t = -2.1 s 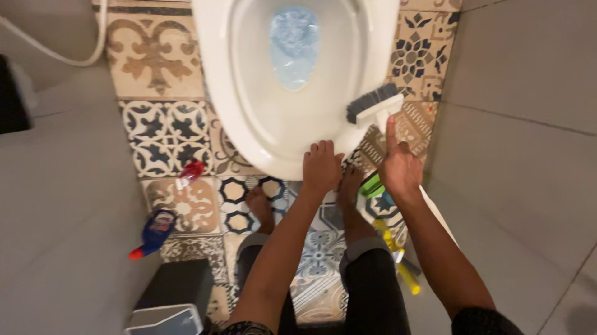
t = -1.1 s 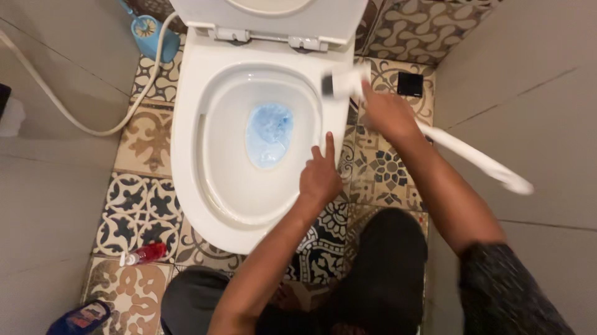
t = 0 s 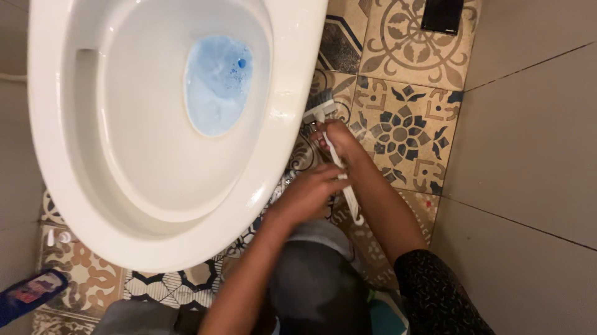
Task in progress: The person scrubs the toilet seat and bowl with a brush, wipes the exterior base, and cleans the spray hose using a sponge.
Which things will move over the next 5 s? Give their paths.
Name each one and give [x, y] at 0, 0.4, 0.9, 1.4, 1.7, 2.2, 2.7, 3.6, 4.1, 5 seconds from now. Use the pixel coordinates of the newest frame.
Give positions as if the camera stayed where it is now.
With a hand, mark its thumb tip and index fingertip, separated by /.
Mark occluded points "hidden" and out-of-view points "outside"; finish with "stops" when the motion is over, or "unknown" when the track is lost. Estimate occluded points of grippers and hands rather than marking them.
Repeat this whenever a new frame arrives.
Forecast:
white long-handled scrub brush with gray bristles: [336, 158] [340, 144] [334, 120] [340, 104] [353, 91] [357, 67] [352, 47] outside outside [352, 47]
left hand: [323, 197]/[354, 177] [344, 175]/[358, 159] [339, 132]/[342, 120] [344, 112]/[348, 103] [366, 96]/[371, 85] [374, 72]/[381, 55] [361, 36]/[366, 23] outside outside [359, 33]/[356, 23]
right hand: [318, 123]/[315, 127] [324, 114]/[316, 124] [319, 109]/[312, 103] [314, 108]/[312, 98] [325, 103]/[323, 90] [321, 89]/[318, 67] [334, 57]/[322, 49] [337, 42]/[324, 36] [337, 40]/[323, 35] [333, 66]/[318, 63]

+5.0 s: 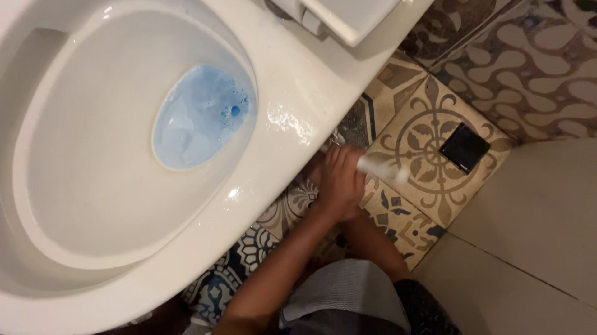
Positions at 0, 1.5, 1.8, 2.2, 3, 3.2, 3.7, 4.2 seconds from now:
white long-handled scrub brush with gray bristles: [353, 161] [365, 137] [385, 110] [340, 147] [360, 172] [360, 185] [314, 232] [317, 270]
left hand: [361, 163]/[363, 153] [379, 146]/[377, 133] [395, 126]/[393, 105] [352, 151]/[345, 139] [352, 172]/[352, 164] [351, 185]/[352, 175] [289, 249]/[292, 207] [262, 296]/[277, 256]
right hand: [331, 160]/[320, 148] [347, 138]/[335, 127] [362, 117]/[350, 106] [325, 145]/[310, 136] [320, 172]/[303, 164] [308, 181]/[296, 171] [282, 189]/[283, 174] [279, 198]/[283, 181]

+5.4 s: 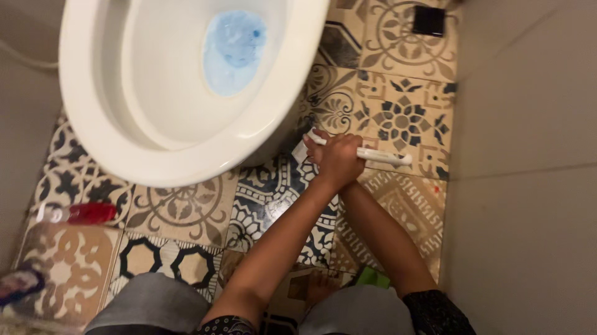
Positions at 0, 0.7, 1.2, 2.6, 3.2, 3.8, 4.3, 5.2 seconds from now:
white long-handled scrub brush with gray bristles: [351, 150] [337, 150] [338, 159] [316, 176] [305, 209] [305, 200] [305, 206] [307, 204]
left hand: [361, 154]/[366, 148] [376, 149]/[364, 158] [372, 161]/[361, 169] [275, 171]/[262, 159] [257, 166]/[250, 160] [248, 162]/[245, 158] [251, 161]/[242, 157] [263, 165]/[241, 161]
right hand: [306, 142]/[310, 135] [304, 142]/[297, 137] [315, 134]/[304, 130] [303, 153]/[299, 142] [295, 186]/[299, 164] [292, 176]/[297, 153] [295, 186]/[302, 161] [297, 184]/[302, 160]

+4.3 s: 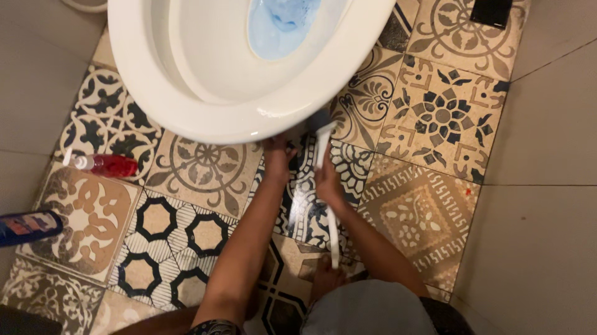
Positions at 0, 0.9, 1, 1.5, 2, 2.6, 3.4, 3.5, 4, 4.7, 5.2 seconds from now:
white long-handled scrub brush with gray bristles: [326, 186] [328, 185] [334, 172] [339, 170] [348, 155] [346, 169] [286, 180] [276, 178] [284, 181] [266, 183] [245, 169]
left hand: [281, 131]/[271, 125] [292, 137]/[269, 130] [292, 138]/[269, 130] [297, 138]/[270, 132] [302, 137]/[270, 137] [264, 126]/[252, 98] [251, 118]/[236, 91] [249, 113]/[235, 88] [248, 116]/[233, 97] [242, 123]/[236, 105] [233, 203]/[232, 196]
right hand: [319, 164]/[331, 141] [321, 163]/[332, 139] [327, 152]/[338, 130] [328, 152]/[340, 129] [341, 134]/[352, 108] [314, 116]/[312, 120] [289, 152]/[302, 144] [279, 155]/[297, 144] [285, 157]/[299, 142] [278, 151]/[275, 161] [265, 137]/[268, 147]

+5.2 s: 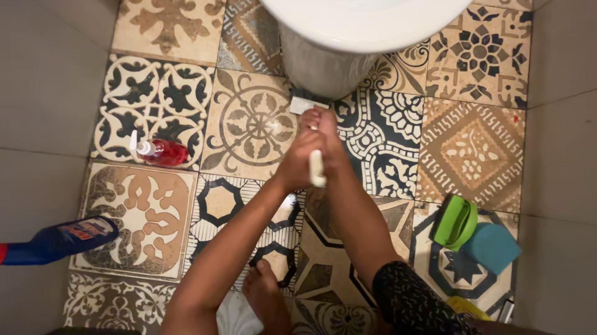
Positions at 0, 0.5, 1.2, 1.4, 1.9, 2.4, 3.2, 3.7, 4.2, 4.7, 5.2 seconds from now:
white long-handled scrub brush with gray bristles: [314, 138] [317, 140] [308, 139] [283, 128] [308, 148] [312, 135] [285, 134] [282, 130] [308, 148] [300, 150] [302, 149]
left hand: [330, 166]/[329, 158] [329, 152]/[324, 156] [322, 156]/[318, 156] [295, 149]/[295, 144] [315, 186]/[325, 175] [252, 136]/[266, 102] [256, 107]/[249, 71] [258, 105]/[250, 68] [256, 107]/[258, 73] [267, 97]/[266, 64] [278, 68]/[280, 59]
right hand: [313, 107]/[320, 116] [318, 111]/[325, 117] [297, 103]/[308, 112] [283, 95]/[293, 104] [300, 109]/[296, 112] [302, 98]/[299, 101] [280, 98]/[275, 93] [275, 94]/[271, 90] [298, 115]/[298, 107] [290, 110]/[290, 103] [294, 112]/[295, 100]

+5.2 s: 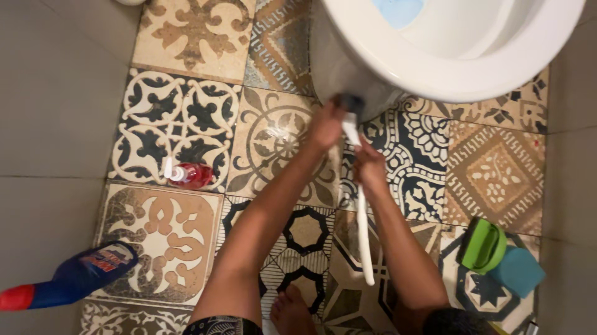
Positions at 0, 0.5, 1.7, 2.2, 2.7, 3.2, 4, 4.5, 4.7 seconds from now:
white long-handled scrub brush with gray bristles: [361, 184] [371, 174] [339, 173] [341, 180] [349, 180] [315, 143] [288, 121] [268, 104] [263, 94]
left hand: [342, 104]/[341, 94] [342, 110]/[333, 78] [302, 96]/[296, 82] [323, 102]/[318, 90] [325, 100]/[323, 87] [291, 127]/[285, 115] [264, 158]/[254, 155] [257, 124]/[248, 124] [244, 115]/[234, 116]
right hand: [357, 148]/[354, 135] [351, 135]/[350, 126] [353, 115]/[361, 106] [360, 118]/[370, 111] [351, 114]/[359, 104] [325, 91]/[323, 94] [315, 77]/[310, 84] [272, 103]/[272, 93] [267, 97]/[269, 88]

